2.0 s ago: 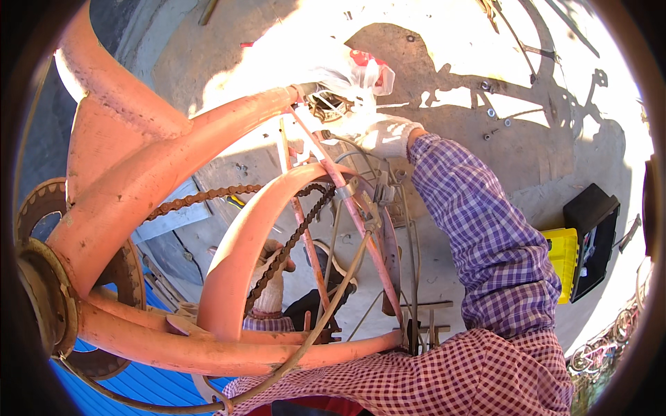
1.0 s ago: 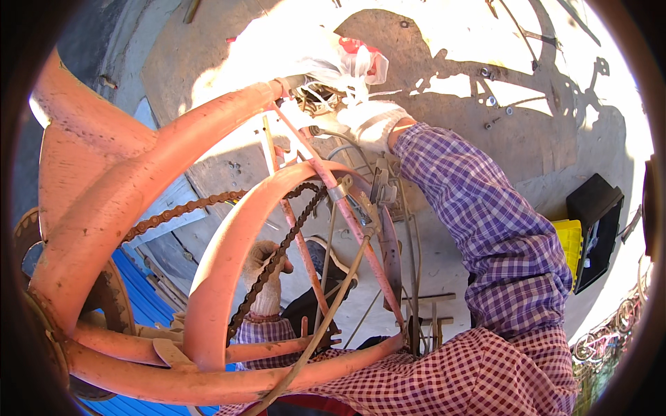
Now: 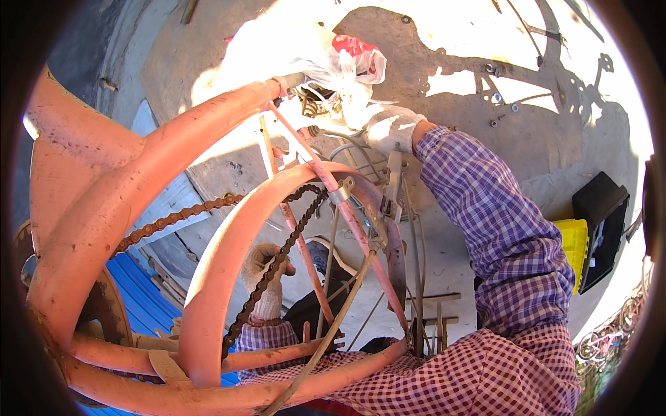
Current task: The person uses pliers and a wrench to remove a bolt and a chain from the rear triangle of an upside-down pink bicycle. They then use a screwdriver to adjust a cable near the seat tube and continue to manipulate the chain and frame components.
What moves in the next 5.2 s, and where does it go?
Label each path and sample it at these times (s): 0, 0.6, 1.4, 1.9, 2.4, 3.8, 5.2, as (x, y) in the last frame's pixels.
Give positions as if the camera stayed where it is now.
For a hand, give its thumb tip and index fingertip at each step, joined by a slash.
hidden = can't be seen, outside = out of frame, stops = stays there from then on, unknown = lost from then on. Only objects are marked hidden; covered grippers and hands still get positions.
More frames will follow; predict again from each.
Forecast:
left hand: (281, 253)/(281, 252) (277, 255)/(280, 252) (288, 258)/(289, 258) (291, 265)/(290, 265) (292, 258)/(287, 255) stops
right hand: (372, 136)/(372, 133) (378, 129)/(376, 124) (369, 140)/(366, 135) (351, 129)/(356, 130) (355, 134)/(363, 139) (349, 127)/(353, 128) (344, 131)/(348, 132)

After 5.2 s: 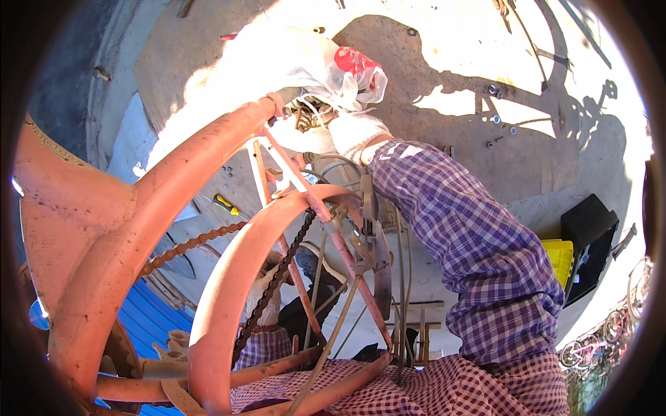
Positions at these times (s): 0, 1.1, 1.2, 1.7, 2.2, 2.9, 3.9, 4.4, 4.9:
left hand: (277, 256)/(274, 251) (266, 276)/(267, 272) (268, 278)/(268, 273) (269, 288)/(267, 286) (267, 286)/(267, 282) (266, 295)/(263, 291) (260, 307)/(263, 300) (248, 309)/(255, 296) (271, 311)/(268, 305)
right hand: (334, 131)/(339, 132) (338, 129)/(346, 124) (337, 129)/(346, 126) (361, 124)/(361, 115) (351, 89)/(355, 78) (363, 85)/(366, 73) (356, 67)/(360, 56) (369, 72)/(379, 56) (339, 90)/(356, 81)

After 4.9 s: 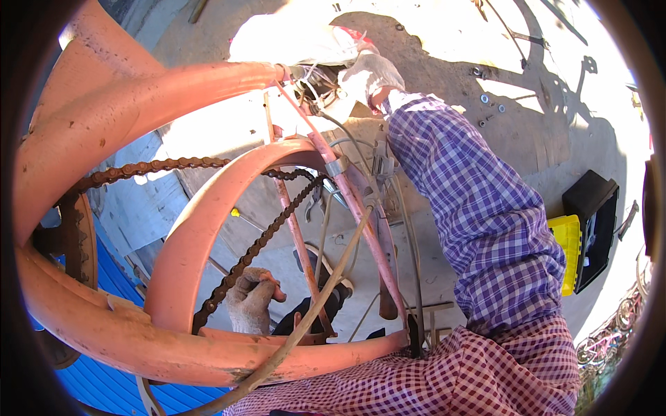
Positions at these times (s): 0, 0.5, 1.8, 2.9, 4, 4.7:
left hand: (270, 284)/(268, 278) (267, 267)/(267, 262) (267, 267)/(267, 262) (268, 266)/(269, 262) (269, 256)/(272, 255) (270, 252)/(273, 254)
right hand: (342, 79)/(357, 74) (362, 89)/(371, 77) (361, 90)/(362, 89) (356, 119)/(362, 122) (339, 129)/(343, 130) (348, 143)/(345, 146)

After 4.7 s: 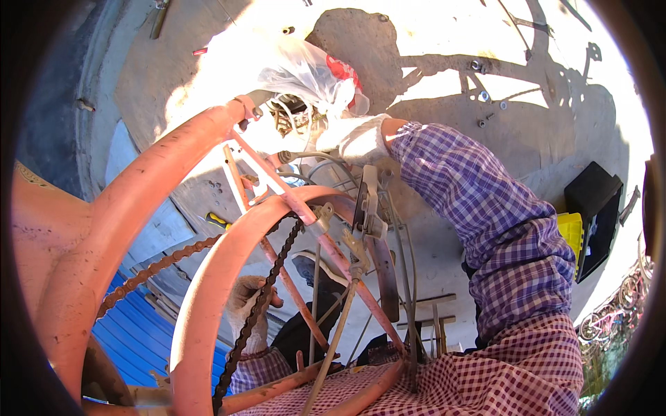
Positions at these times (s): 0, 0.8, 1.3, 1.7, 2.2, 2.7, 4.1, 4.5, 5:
left hand: (264, 288)/(267, 288) (268, 289)/(268, 285) (266, 294)/(266, 290) (267, 297)/(267, 292) (257, 301)/(260, 292) (263, 306)/(266, 296) (275, 232)/(273, 226) (274, 240)/(271, 234) (259, 248)/(256, 238)
right hand: (332, 154)/(328, 155) (351, 133)/(350, 129) (380, 142)/(373, 134) (416, 128)/(416, 121) unknown

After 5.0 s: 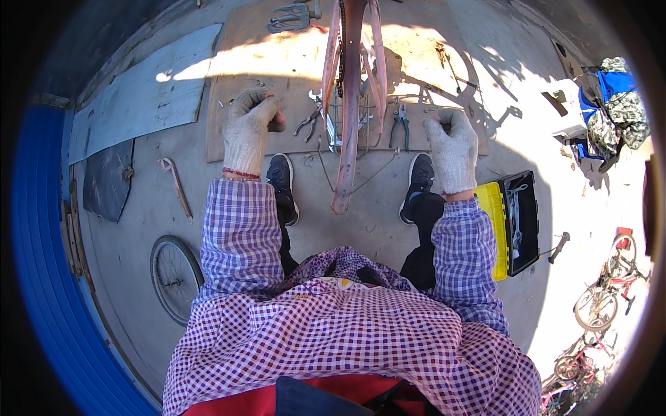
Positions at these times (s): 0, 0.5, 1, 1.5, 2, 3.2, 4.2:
pink bicycle frame: (354, 47) (354, 47) (354, 47) (354, 47) (354, 47) (347, 38) (347, 34)
left hand: (273, 99)/(273, 96) (259, 99)/(259, 97) (259, 101)/(260, 96) (259, 104)/(259, 98) (261, 106)/(261, 102) (257, 109)/(257, 103) (256, 109)/(255, 104)
right hand: (426, 120)/(436, 120) (419, 121)/(423, 119) (401, 116)/(410, 108) (390, 112)/(404, 97) (379, 113)/(399, 91) (378, 118)/(386, 114) (376, 116)/(385, 115)

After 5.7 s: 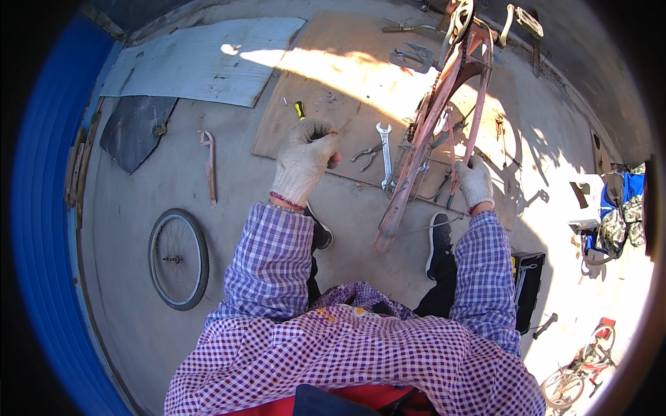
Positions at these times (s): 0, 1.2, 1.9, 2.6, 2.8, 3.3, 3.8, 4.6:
pink bicycle frame: (445, 99) (436, 114) (438, 111) (436, 105) (436, 105) (436, 105) (433, 106) (427, 105)
left hand: (333, 136)/(335, 136) (449, 326)/(470, 303) (355, 120)/(358, 114) (325, 111)/(325, 107) (322, 116)/(320, 112) (332, 140)/(331, 137) (332, 145)/(331, 144) (320, 139)/(321, 139)
right hand: (460, 162)/(465, 167) (461, 153)/(476, 152) (459, 151)/(469, 157) (472, 148)/(485, 146) (470, 151)/(482, 148) (475, 188)/(485, 175) (464, 175)/(475, 164) (459, 175)/(471, 169)

